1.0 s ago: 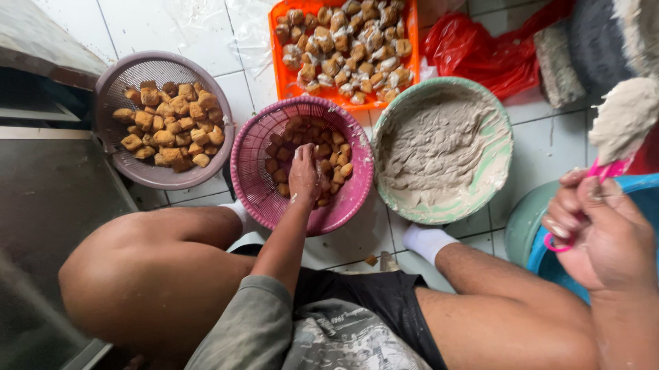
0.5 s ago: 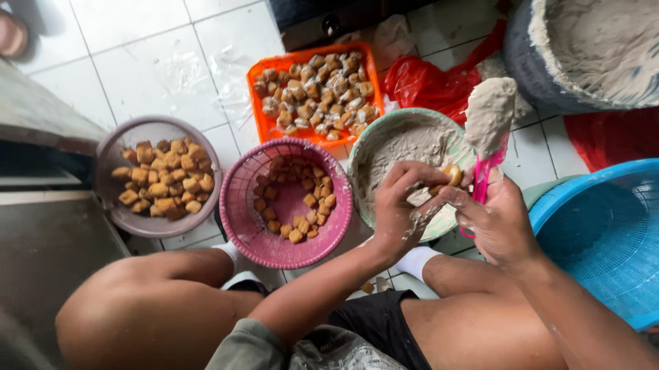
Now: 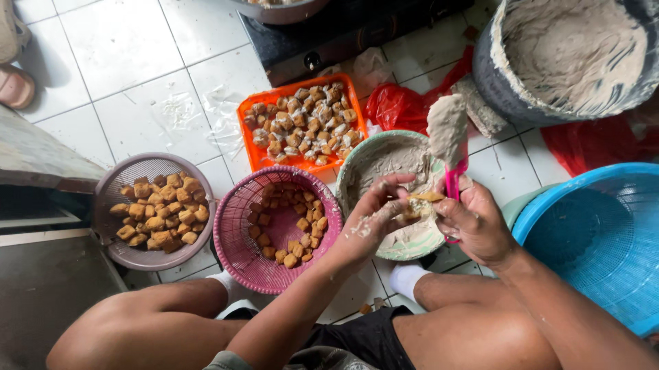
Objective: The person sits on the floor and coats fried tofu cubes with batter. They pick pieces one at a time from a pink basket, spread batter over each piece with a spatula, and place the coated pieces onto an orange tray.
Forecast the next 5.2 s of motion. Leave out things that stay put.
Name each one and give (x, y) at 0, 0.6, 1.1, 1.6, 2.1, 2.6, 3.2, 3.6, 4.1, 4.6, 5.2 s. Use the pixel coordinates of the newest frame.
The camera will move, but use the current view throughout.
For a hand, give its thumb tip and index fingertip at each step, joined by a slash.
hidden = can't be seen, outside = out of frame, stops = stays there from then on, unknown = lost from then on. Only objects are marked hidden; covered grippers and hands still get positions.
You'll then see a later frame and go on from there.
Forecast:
pink spatula: (451, 164) (440, 168) (432, 174) (431, 174) (431, 172) (430, 202) (430, 230) (440, 212) (469, 186) (475, 186) (442, 192)
fried tofu cube: (423, 201) (404, 145) (380, 178) (325, 154) (283, 156) hidden hidden hidden hidden hidden hidden
fried tofu cube: hidden hidden hidden hidden hidden hidden hidden hidden (446, 215) (442, 217) (403, 174)
left hand: (405, 203)/(413, 183) (399, 155)/(404, 149) (382, 204)/(371, 140) (333, 176)/(317, 147) (292, 155)/(262, 140) (292, 268)/(288, 257) (293, 264)/(287, 249) (307, 227)/(300, 222) (441, 209)/(443, 213) (428, 225)/(434, 212) (405, 191)/(407, 172)
right hand: (440, 202)/(440, 192) (443, 186)/(426, 200) (441, 193)/(443, 166) (441, 196)/(442, 169) (439, 194)/(433, 190) (415, 241)/(423, 246) (437, 244)/(433, 249) (440, 227)/(448, 236) (443, 229)/(445, 212) (460, 220)/(456, 209) (454, 213)/(441, 202)

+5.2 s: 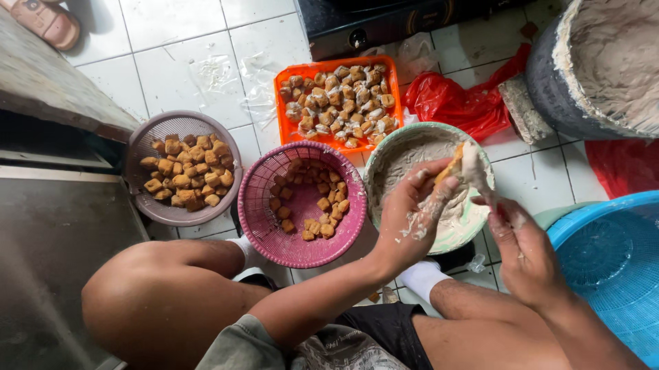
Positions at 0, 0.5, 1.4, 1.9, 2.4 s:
pink spatula: (486, 192) (498, 191) (485, 188) (524, 201) (520, 191)
fried tofu cube: (451, 168) (442, 171) (321, 168) hidden hidden
left hand: (451, 185)/(454, 167) (448, 189)/(444, 164) (332, 169)/(320, 162) (291, 220)/(280, 196) (311, 200)/(301, 194)
right hand: (497, 216)/(483, 203) (513, 211)/(519, 194) (495, 216)/(476, 203) (525, 220)/(491, 214) (524, 211)/(502, 211)

